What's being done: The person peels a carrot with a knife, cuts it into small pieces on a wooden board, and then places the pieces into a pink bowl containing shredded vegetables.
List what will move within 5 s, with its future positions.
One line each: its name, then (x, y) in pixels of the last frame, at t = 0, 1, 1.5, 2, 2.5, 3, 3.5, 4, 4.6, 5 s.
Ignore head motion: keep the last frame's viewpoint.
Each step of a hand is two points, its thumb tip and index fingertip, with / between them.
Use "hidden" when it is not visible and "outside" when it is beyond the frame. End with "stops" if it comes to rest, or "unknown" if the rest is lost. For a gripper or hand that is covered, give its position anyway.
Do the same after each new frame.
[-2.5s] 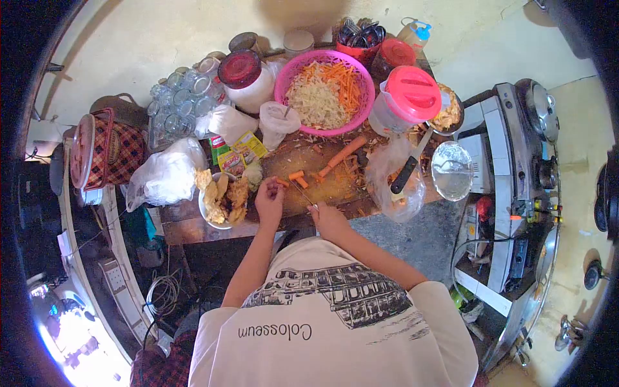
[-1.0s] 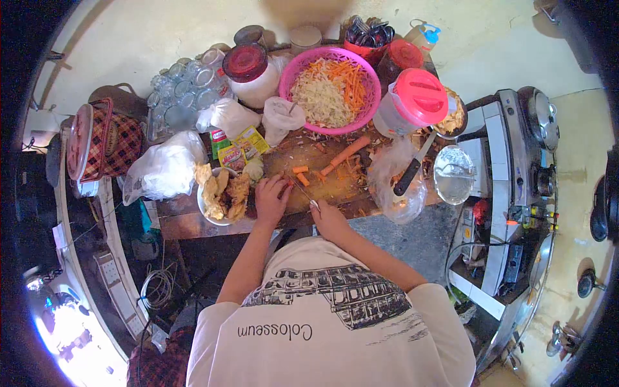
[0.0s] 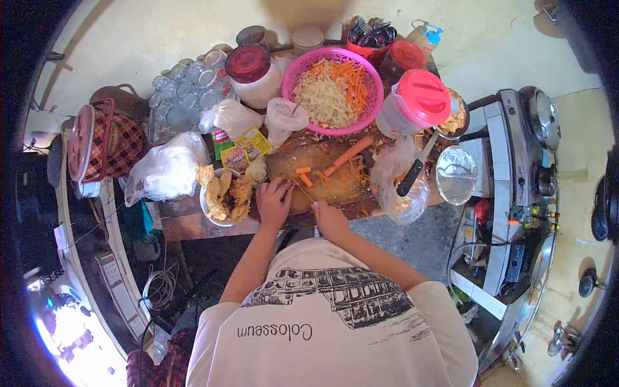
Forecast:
small kitchen knife: (307, 194) (306, 194) (305, 195) (304, 195) (306, 195) (303, 194) (303, 195) (305, 194) (311, 193) (322, 177)
left hand: (291, 191)/(289, 184) (291, 190)/(288, 183) (291, 190)/(288, 183) (290, 190)/(288, 184) (290, 191)/(287, 185) (289, 192)/(287, 186) (289, 192)/(287, 186) (290, 191)/(287, 186) (292, 189)/(288, 183) (302, 182)/(300, 175)
right hand: (314, 205)/(321, 208) (313, 205)/(320, 208) (313, 205)/(319, 208) (311, 206)/(318, 209) (313, 205)/(321, 208) (313, 205)/(319, 209) (309, 204)/(319, 208) (313, 205)/(321, 208) (318, 204)/(326, 206) (328, 196)/(333, 199)

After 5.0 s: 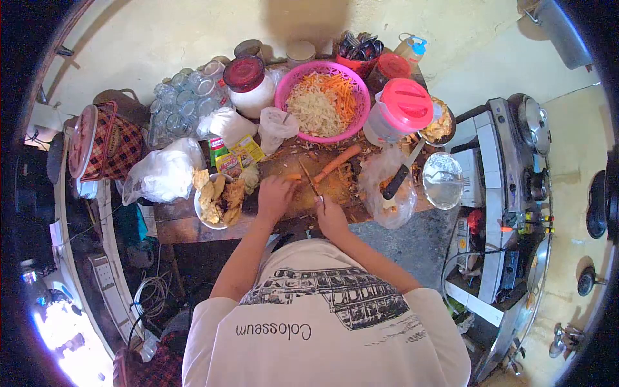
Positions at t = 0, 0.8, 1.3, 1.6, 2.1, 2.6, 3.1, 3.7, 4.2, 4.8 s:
small kitchen knife: (311, 182) (297, 202) (296, 203) (294, 202) (296, 202) (294, 202) (294, 202) (293, 203) (295, 203) (304, 200)
left hand: (292, 187)/(291, 181) (278, 196)/(269, 187) (280, 200)/(270, 187) (280, 199)/(271, 188) (281, 198)/(271, 186) (280, 199)/(271, 187) (277, 194)/(271, 190) (274, 194)/(271, 192) (273, 194)/(270, 192) (276, 186)/(271, 181)
right hand: (317, 200)/(321, 204) (304, 210)/(312, 214) (302, 211)/(311, 216) (302, 212)/(311, 216) (302, 211)/(312, 214) (300, 212)/(310, 215) (301, 211)/(311, 213) (301, 212)/(310, 215) (301, 214)/(312, 214) (306, 208)/(315, 212)

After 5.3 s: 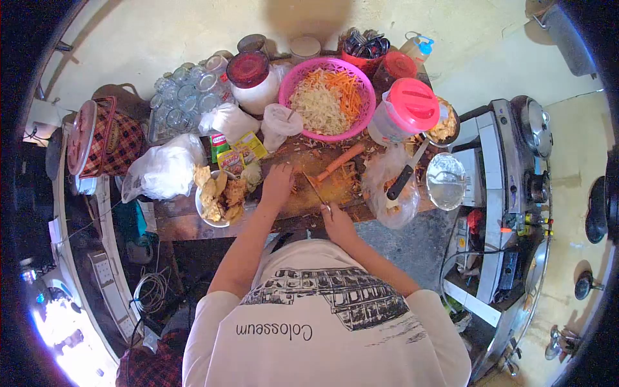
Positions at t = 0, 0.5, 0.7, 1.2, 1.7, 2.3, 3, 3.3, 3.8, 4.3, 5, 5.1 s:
small kitchen knife: (316, 191) (306, 201) (304, 201) (298, 202) (295, 200) (296, 203) (298, 201) (295, 203) (291, 200) (299, 196) (314, 189) (314, 192)
short carrot chunk: (295, 171) (272, 182) (278, 187) (280, 188) (280, 188) (279, 188) (279, 189) (281, 190) (280, 191) (281, 187) hidden hidden
left hand: (291, 178)/(292, 169) (272, 187)/(267, 178) (278, 194)/(271, 183) (281, 196)/(272, 185) (282, 196)/(272, 187) (281, 197)/(271, 186) (281, 196)/(272, 189) (280, 196)/(274, 189) (279, 197)/(277, 192) (279, 193)/(273, 187) (285, 184)/(281, 178) (283, 186)/(279, 177)
right hand: (324, 207)/(329, 211) (311, 211)/(319, 213) (309, 210)/(318, 212) (307, 213)/(313, 215) (302, 212)/(310, 213) (303, 212)/(311, 215) (305, 211)/(314, 213) (303, 213)/(312, 215) (298, 211)/(307, 211) (306, 209)/(316, 208) (321, 208)/(331, 205) (321, 207)/(331, 205)

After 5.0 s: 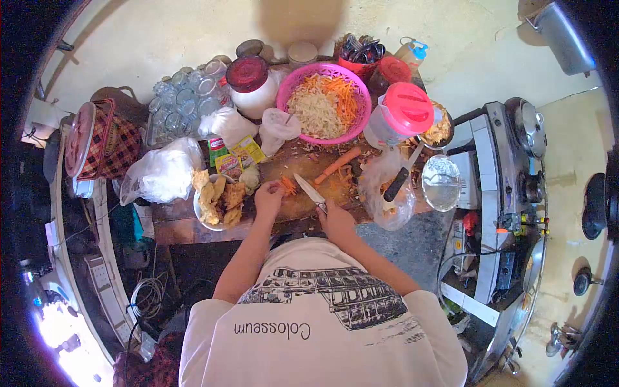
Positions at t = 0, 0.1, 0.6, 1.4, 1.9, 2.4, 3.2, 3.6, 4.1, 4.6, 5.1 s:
small kitchen knife: (311, 193) (312, 195) (308, 195) (316, 191) (317, 188) (317, 187) (330, 192) (329, 194) (324, 195) (325, 197) (341, 192)
bunch of carrot strips: (287, 185) (287, 185) (285, 187) (287, 184) (287, 182) (287, 183) (325, 86) hidden hidden hidden hidden
bunch of carrot strips: hidden hidden hidden hidden hidden hidden (312, 187) (312, 187) (305, 188) (291, 191) (307, 190)
left hand: (282, 187)/(278, 182) (281, 190)/(277, 181) (276, 195)/(269, 184) (292, 190)/(280, 175) (290, 191)/(281, 175) (290, 192)/(284, 182) (324, 93)/(320, 81) (304, 191)/(307, 179) (296, 197)/(299, 186) (286, 200)/(281, 183) (306, 195)/(303, 188)
right hand: (319, 210)/(329, 208) (319, 210)/(329, 208) (317, 208)/(325, 208) (326, 204)/(333, 207) (327, 203)/(334, 206) (327, 202)/(334, 203) (338, 206)/(342, 207) (335, 206)/(341, 209) (331, 209)/(338, 207) (330, 208)/(335, 208) (339, 202)/(341, 203)

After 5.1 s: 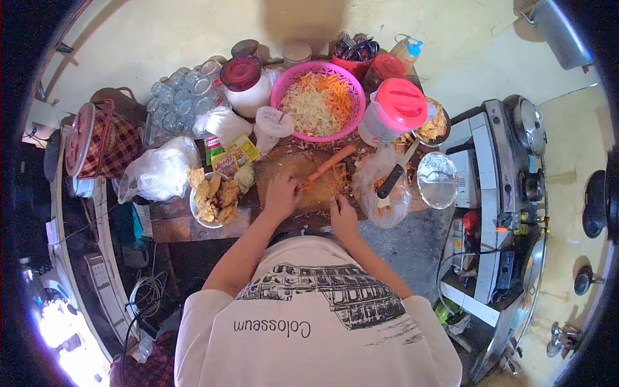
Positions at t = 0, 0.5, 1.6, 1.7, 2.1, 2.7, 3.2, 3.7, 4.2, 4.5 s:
small kitchen knife: (335, 190) (313, 199) (319, 194) (319, 194) (319, 195) (319, 196) (320, 195) (326, 198) (327, 196) (318, 195)
bunch of carrot strips: (298, 187) (284, 187) (288, 195) (288, 195) (286, 196) (288, 196) (277, 180) (320, 85) hidden hidden
left hand: (299, 193)/(296, 185) (283, 196)/(277, 180) (284, 201)/(289, 190) (284, 201)/(290, 190) (281, 200)/(281, 191) (281, 202)/(281, 189) (280, 185)/(277, 185) (320, 83)/(314, 69) (281, 190)/(276, 186) (280, 191)/(273, 188)
right hand: (333, 199)/(335, 200) (318, 209)/(322, 208) (323, 203)/(328, 205) (323, 203)/(327, 205) (322, 204)/(326, 203) (323, 204)/(328, 208) (324, 204)/(327, 205) (330, 206)/(334, 206) (329, 205)/(333, 206) (324, 204)/(329, 207)

